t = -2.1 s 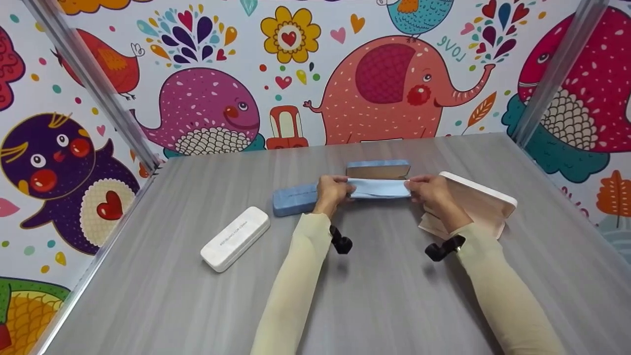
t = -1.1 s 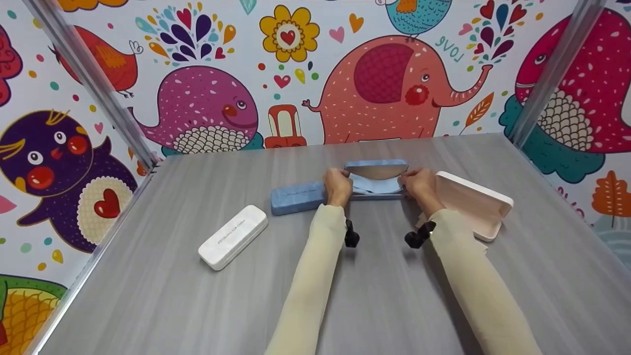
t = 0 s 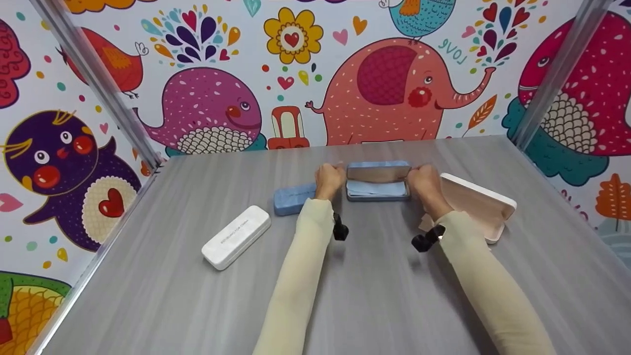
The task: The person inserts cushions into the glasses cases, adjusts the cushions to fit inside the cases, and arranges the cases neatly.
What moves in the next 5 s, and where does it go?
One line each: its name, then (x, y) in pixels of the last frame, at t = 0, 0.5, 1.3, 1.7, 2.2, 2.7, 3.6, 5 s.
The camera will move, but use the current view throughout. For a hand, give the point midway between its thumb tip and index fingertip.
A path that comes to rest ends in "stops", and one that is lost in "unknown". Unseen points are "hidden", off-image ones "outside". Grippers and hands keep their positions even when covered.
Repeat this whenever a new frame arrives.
right hand: (412, 181) (403, 168) (402, 173) (403, 179) (403, 187) (403, 187) (410, 171) (407, 174)

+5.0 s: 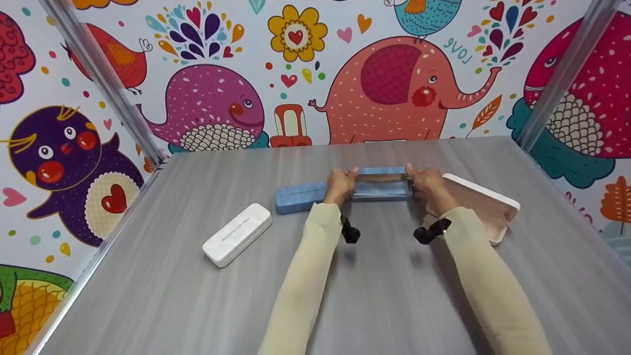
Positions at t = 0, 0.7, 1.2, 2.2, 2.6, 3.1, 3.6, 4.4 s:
left hand: (352, 180) (355, 189) (351, 191) (351, 194) (361, 180) (381, 186) (405, 205) (420, 215)
right hand: (409, 174) (409, 181) (409, 187) (408, 189) (408, 182) (422, 191) (445, 212) (481, 243)

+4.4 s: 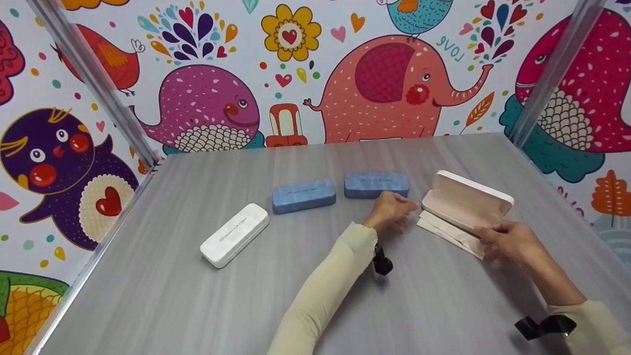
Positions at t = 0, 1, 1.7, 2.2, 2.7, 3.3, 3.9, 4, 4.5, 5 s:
cream cloth cushion: (452, 235) (451, 232) (452, 234) (450, 231) (453, 216) (460, 210) (461, 213) stops
left hand: (416, 212) (422, 219) (421, 224) (423, 219) (425, 206) (430, 198) (432, 199) (432, 200) (429, 197) (427, 177)
right hand: (476, 238) (483, 253) (481, 255) (480, 251) (482, 235) (486, 226) (488, 226) (488, 226) (491, 227) (519, 207)

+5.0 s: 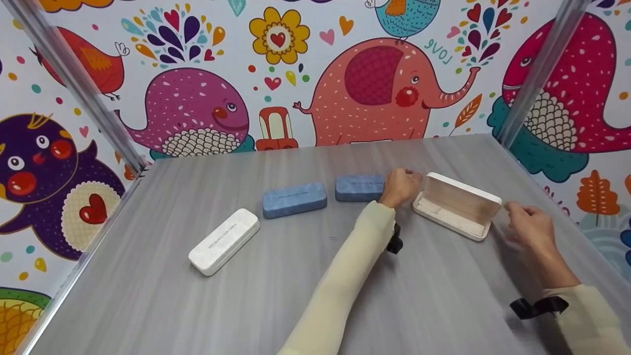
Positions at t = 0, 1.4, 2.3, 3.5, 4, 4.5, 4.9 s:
right hand: (508, 208) (493, 211) (490, 216) (489, 218) (488, 222) stops

